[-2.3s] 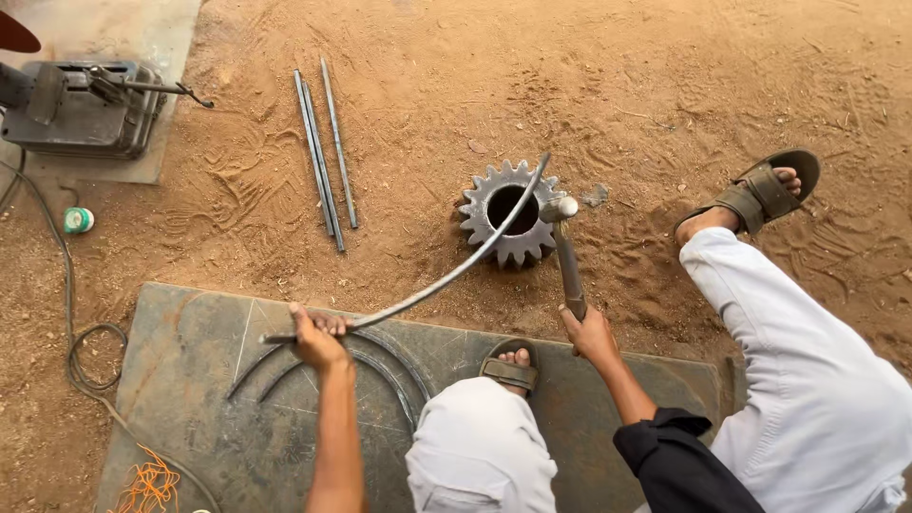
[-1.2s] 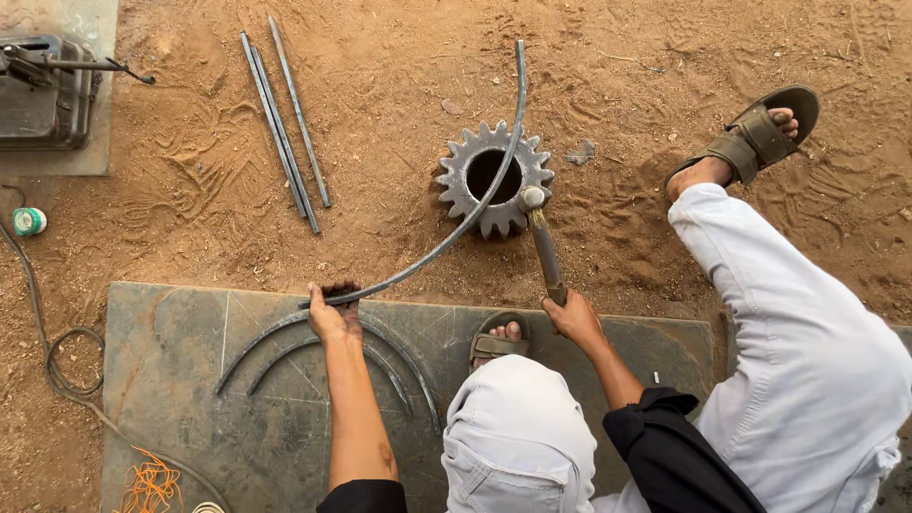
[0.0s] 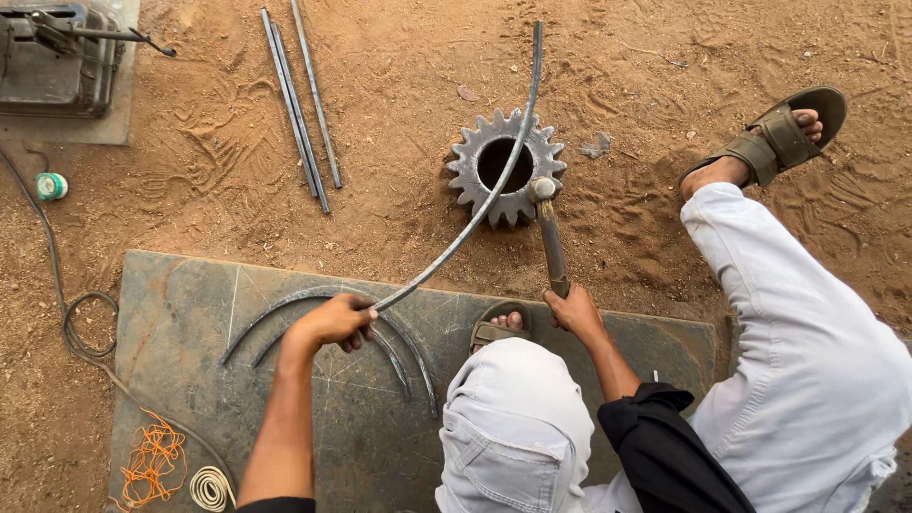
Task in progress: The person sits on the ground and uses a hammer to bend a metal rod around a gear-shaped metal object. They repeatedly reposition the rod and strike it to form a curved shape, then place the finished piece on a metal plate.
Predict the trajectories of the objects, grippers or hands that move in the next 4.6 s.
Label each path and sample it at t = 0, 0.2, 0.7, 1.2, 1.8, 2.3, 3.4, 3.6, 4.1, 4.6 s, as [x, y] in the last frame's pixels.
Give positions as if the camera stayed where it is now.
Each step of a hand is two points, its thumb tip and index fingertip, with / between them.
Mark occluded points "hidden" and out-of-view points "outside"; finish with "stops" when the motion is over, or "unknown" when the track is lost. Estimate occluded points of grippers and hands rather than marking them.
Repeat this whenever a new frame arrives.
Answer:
long curved metal rod: [487, 205] [497, 196] [507, 172] [497, 176] [480, 196] [464, 219] [421, 250] [418, 250] [397, 259] [387, 266]
hammer with wooden handle: [550, 238] [550, 238] [557, 228] [597, 142] [609, 129] [623, 80] [574, 152] [606, 104] [539, 139] [569, 203]
left hand: [378, 311]/[380, 314] [405, 305]/[395, 311] [425, 280]/[411, 286] [409, 294]/[404, 293] [384, 308]/[383, 313] [360, 317]/[357, 316] [311, 319]/[307, 314] [293, 308]/[289, 303] [266, 310]/[263, 295] [270, 309]/[265, 305]
right hand: [544, 291]/[554, 301] [541, 291]/[552, 297] [552, 271]/[563, 278] [549, 185]/[553, 177] [553, 179]/[545, 184] [595, 186]/[596, 180] [568, 231]/[578, 240] [581, 195]/[589, 191] [548, 214]/[571, 219] [565, 256]/[587, 252]

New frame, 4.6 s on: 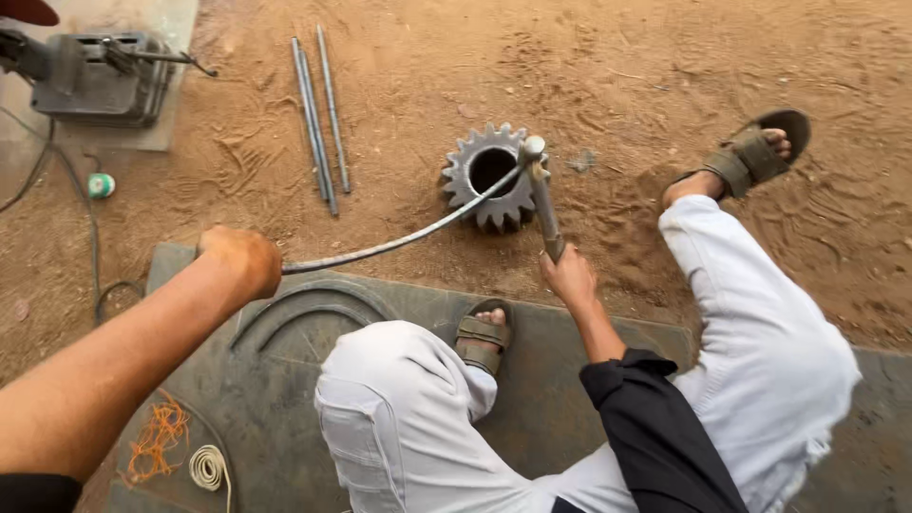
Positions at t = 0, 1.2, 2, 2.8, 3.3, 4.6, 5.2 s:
long curved metal rod: [373, 251] [430, 254] [473, 239] [483, 233] [484, 256] [488, 254] [476, 237]
hammer with wooden handle: [544, 204] [541, 228] [543, 231] [544, 231] [543, 234] [535, 225] [552, 231]
left hand: [266, 278]/[262, 277] [402, 385]/[389, 390] [464, 323]/[466, 324] [479, 296]/[474, 311] [486, 297]/[480, 314] [493, 262]/[506, 247] [471, 276]/[473, 268]
right hand: [540, 252]/[562, 251] [543, 279]/[556, 282] [550, 279]/[562, 286] [546, 278]/[564, 294] [545, 280]/[561, 295] [540, 285]/[553, 296] [552, 282]/[563, 285]

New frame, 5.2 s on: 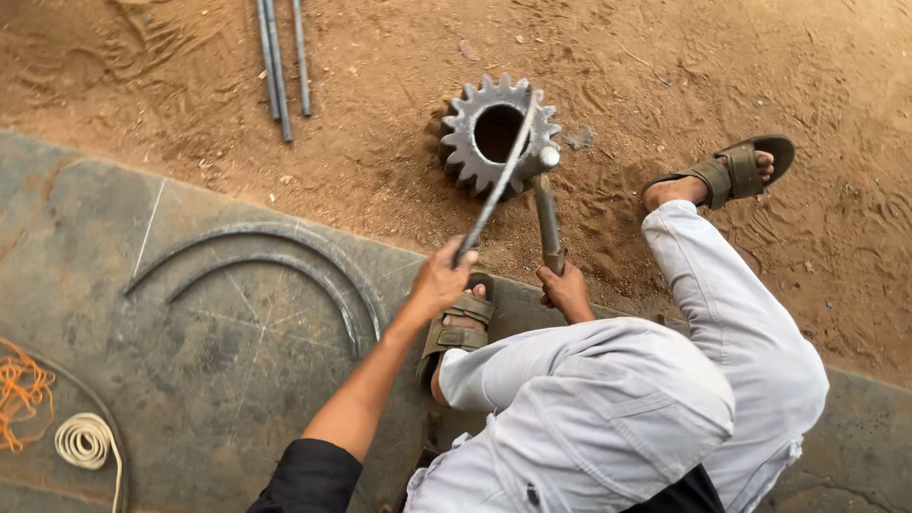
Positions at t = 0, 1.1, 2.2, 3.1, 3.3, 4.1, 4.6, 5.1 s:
long curved metal rod: [487, 211] [492, 212] [482, 239] [477, 227] [464, 215] [435, 192] [431, 195] [414, 200]
hammer with wooden handle: [547, 214] [568, 174] [553, 194] [544, 215] [544, 213] [611, 124] [534, 143] [545, 197]
left hand: [478, 254]/[476, 244] [457, 258]/[443, 259] [441, 295]/[422, 297] [464, 245]/[438, 265] [445, 233]/[418, 247] [414, 211]/[409, 212] [410, 215]/[406, 220] [396, 215]/[390, 221]
right hand: [540, 267]/[547, 271] [549, 224]/[553, 245] [537, 233]/[540, 258] [526, 251]/[525, 272] [526, 251]/[526, 274] [587, 199]/[580, 196] [530, 204]/[548, 216] [535, 240]/[550, 249]

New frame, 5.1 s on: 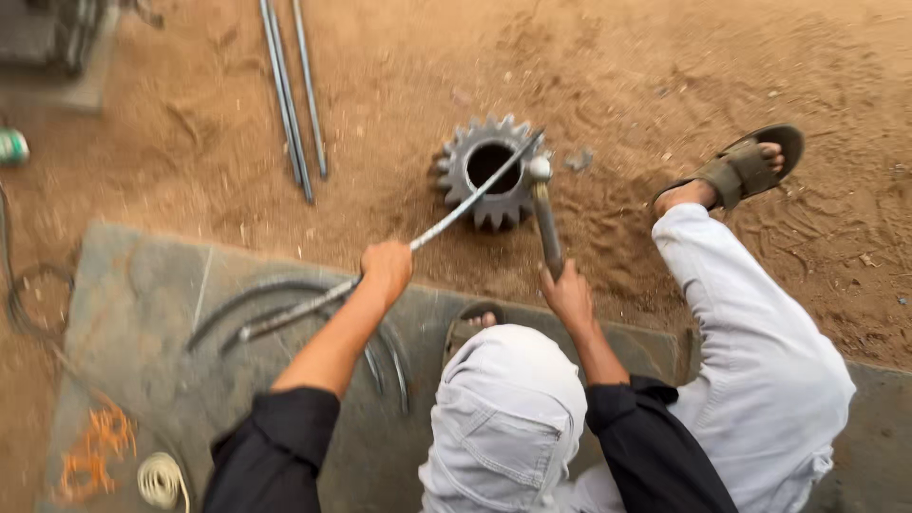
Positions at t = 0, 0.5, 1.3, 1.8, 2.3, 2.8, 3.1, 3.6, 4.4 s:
long curved metal rod: [422, 239] [355, 129] [485, 201] [486, 180] [504, 164] [495, 158] [489, 172] [475, 178] [445, 192]
hammer with wooden handle: [546, 221] [535, 231] [534, 239] [532, 214] [548, 212] [643, 200] [563, 172] [530, 197] [538, 197]
left hand: [406, 256]/[402, 262] [349, 166]/[383, 190] [315, 226]/[338, 250] [384, 259]/[408, 272] [444, 272]/[452, 283] [394, 251]/[411, 269] [385, 247]/[403, 266] [363, 243]/[382, 264] [314, 240]/[338, 266]
right hand: [541, 264]/[559, 271] [533, 271]/[552, 276] [528, 283]/[541, 288] [530, 260]/[545, 264] [537, 260]/[550, 269] [546, 205]/[552, 192] [543, 231]/[552, 238] [515, 231]/[532, 226] [529, 243]/[541, 243]

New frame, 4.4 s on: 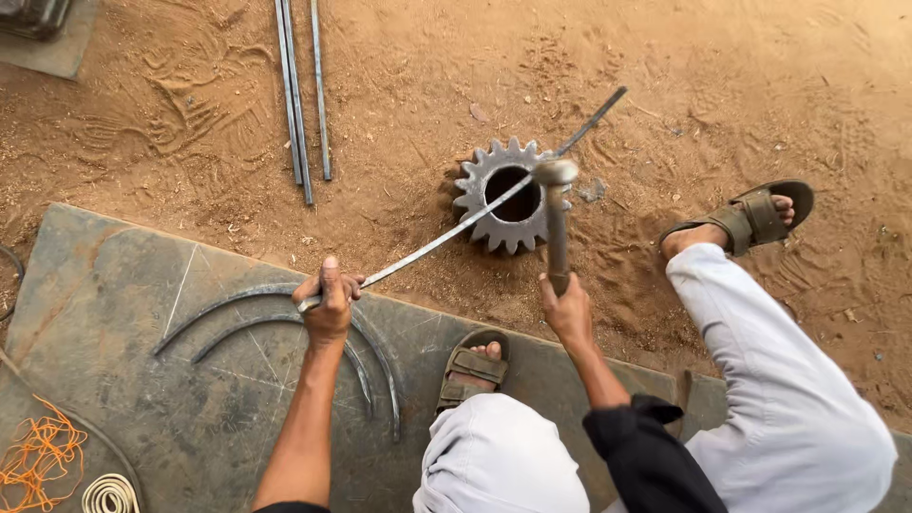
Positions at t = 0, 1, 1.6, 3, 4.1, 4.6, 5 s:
long curved metal rod: [473, 219] [441, 248] [423, 257] [379, 267] [483, 272] [490, 257] [490, 273]
hammer with wooden handle: [556, 228] [611, 173] [588, 193] [612, 178] [572, 300] [572, 295] [572, 292]
left hand: [329, 259]/[351, 288] [324, 261]/[334, 294] [314, 257]/[317, 291] [272, 202]/[264, 251] [325, 302]/[353, 316] [310, 256]/[336, 282] [311, 231]/[343, 262]
right hand: [543, 274]/[554, 275] [572, 266]/[580, 267] [561, 275]/[574, 277] [579, 259]/[590, 256] [561, 346]/[564, 352] [550, 348]/[565, 348] [554, 346]/[578, 332]

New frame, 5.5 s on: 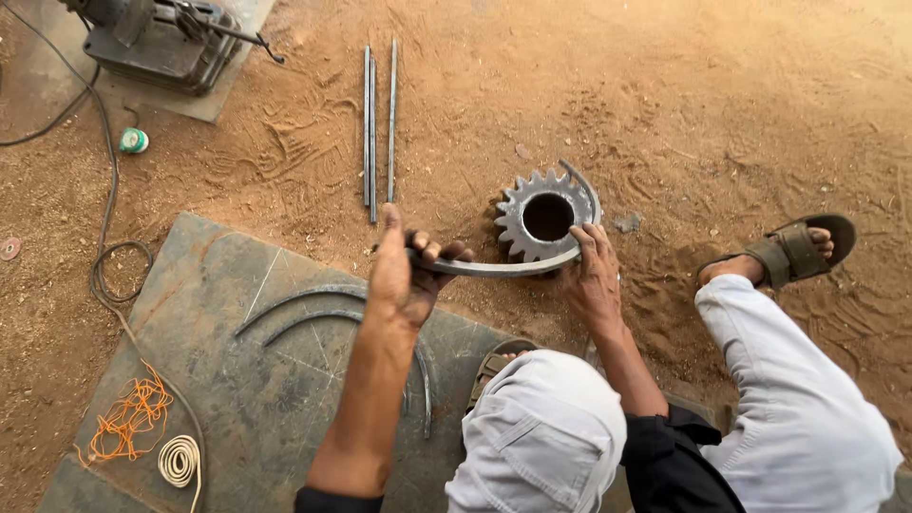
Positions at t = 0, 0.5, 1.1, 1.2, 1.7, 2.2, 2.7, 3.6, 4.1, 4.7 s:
long curved metal rod: [530, 268] [437, 163] [368, 292] [370, 297] [496, 229] [505, 200] [513, 191] [542, 209] [561, 185] [558, 195]
hammer with wooden handle: [595, 308] [585, 299] [585, 299] [585, 299] [585, 299] [585, 299] [599, 326] stops
left hand: [380, 207]/[416, 238] [450, 343]/[412, 306] [434, 413]/[427, 418] [435, 410]/[429, 418] [429, 371]/[412, 374] [486, 287]/[490, 304] [466, 286]/[481, 312] [489, 289]/[495, 311] [495, 291]/[501, 312] [493, 301]/[487, 311]
right hand: [562, 258]/[576, 224] [428, 230]/[427, 217] [369, 314]/[375, 309] [366, 315]/[372, 308] [481, 244]/[485, 230] [601, 315]/[627, 304] [583, 341]/[603, 349] stops

